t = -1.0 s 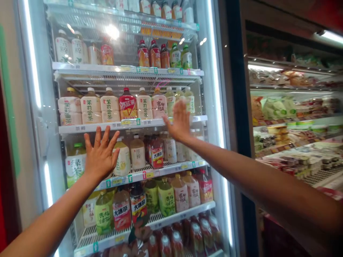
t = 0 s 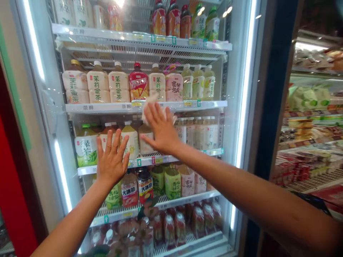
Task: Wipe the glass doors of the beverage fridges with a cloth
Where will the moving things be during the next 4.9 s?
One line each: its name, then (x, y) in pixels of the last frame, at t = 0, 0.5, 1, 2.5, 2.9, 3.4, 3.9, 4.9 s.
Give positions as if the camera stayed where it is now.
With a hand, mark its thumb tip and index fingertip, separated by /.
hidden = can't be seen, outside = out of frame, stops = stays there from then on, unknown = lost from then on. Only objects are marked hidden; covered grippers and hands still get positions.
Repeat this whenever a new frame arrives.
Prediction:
white wiping cloth: (154, 111) (153, 138) (157, 144) (160, 140) (171, 138) (203, 140) (212, 139) (149, 160)
left hand: (129, 154)/(128, 136) (128, 177)/(127, 163) (127, 177)/(127, 163) (125, 177)/(130, 165) stops
right hand: (143, 140)/(145, 114) (139, 168)/(143, 142) (143, 173)/(149, 152) (156, 175)/(151, 153) (169, 170)/(165, 148) (192, 163)/(191, 143) (195, 153)/(204, 135) (132, 187)/(143, 166)

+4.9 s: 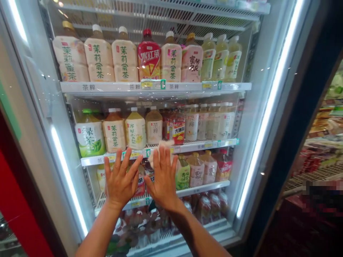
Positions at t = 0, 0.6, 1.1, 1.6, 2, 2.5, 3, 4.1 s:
white wiping cloth: (162, 151) (166, 148) (168, 149) (164, 159) (171, 193) (174, 203) (175, 196) (209, 157)
right hand: (143, 180)/(156, 158) (147, 172)/(160, 151) (151, 174)/(162, 153) (149, 180)/(159, 159) (155, 200)/(163, 184) (159, 211)/(165, 194) (160, 206)/(168, 189) (190, 169)/(202, 153)

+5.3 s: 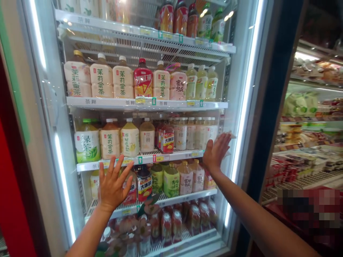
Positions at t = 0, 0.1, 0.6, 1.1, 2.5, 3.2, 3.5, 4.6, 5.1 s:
white wiping cloth: (223, 141) (209, 140) (160, 173) (161, 152) (152, 167) (153, 154) (154, 166) (153, 143) (159, 138)
right hand: (207, 142)/(223, 132) (192, 145)/(208, 132) (145, 196)/(152, 174) (143, 174)/(155, 153) (138, 189)/(146, 170) (138, 177)/(148, 158) (143, 187)/(149, 167) (144, 175)/(143, 153) (147, 170)/(146, 150)

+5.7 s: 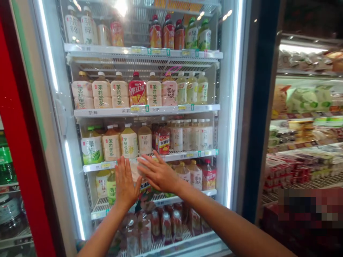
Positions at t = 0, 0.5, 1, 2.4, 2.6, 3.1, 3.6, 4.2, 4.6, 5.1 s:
white wiping cloth: (137, 168) (134, 162) (149, 170) (144, 152) (147, 176) (148, 182) (152, 194) (153, 190) (135, 144) (133, 157)
left hand: (140, 177)/(129, 161) (140, 179)/(149, 163) (154, 184)/(160, 162) (156, 174)/(155, 148) (154, 199)/(159, 174) (155, 202)/(159, 181) (158, 211)/(163, 189) (161, 208)/(165, 187) (150, 166)/(148, 145) (144, 175)/(144, 154)
right hand: (146, 177)/(138, 166) (165, 169)/(162, 154) (165, 169)/(165, 152) (166, 168)/(166, 152) (166, 168)/(165, 152) (165, 178)/(164, 163) stops

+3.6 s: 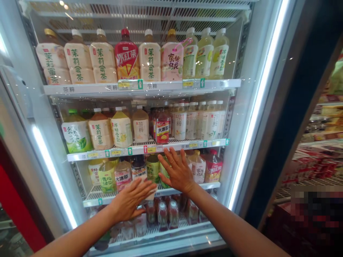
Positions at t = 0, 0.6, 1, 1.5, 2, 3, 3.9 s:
white wiping cloth: (143, 188) (144, 183) (118, 131) (117, 147) (122, 173) (122, 168) (132, 149)
left hand: (148, 207)/(155, 183) (152, 204)/(158, 182) (139, 159)/(135, 132) (132, 168)/(131, 144) (132, 195)/(136, 173) (135, 190)/(136, 166) (144, 172)/(146, 147)

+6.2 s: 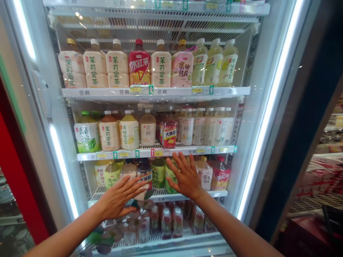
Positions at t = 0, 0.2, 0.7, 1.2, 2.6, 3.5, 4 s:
white wiping cloth: (137, 187) (114, 136) (115, 171) (113, 185) (151, 156) (189, 109) (121, 72)
left hand: (137, 207)/(146, 185) (132, 166)/(133, 140) (127, 192)/(129, 167) (125, 203)/(126, 181) (148, 173)/(160, 161) (105, 157)/(113, 143) (103, 137)/(97, 117)
right hand: (167, 175)/(166, 159) (167, 175)/(167, 159) (167, 175)/(168, 160) (167, 175)/(167, 160) (146, 178)/(159, 155) (160, 135)/(168, 107) (115, 122)/(106, 90)

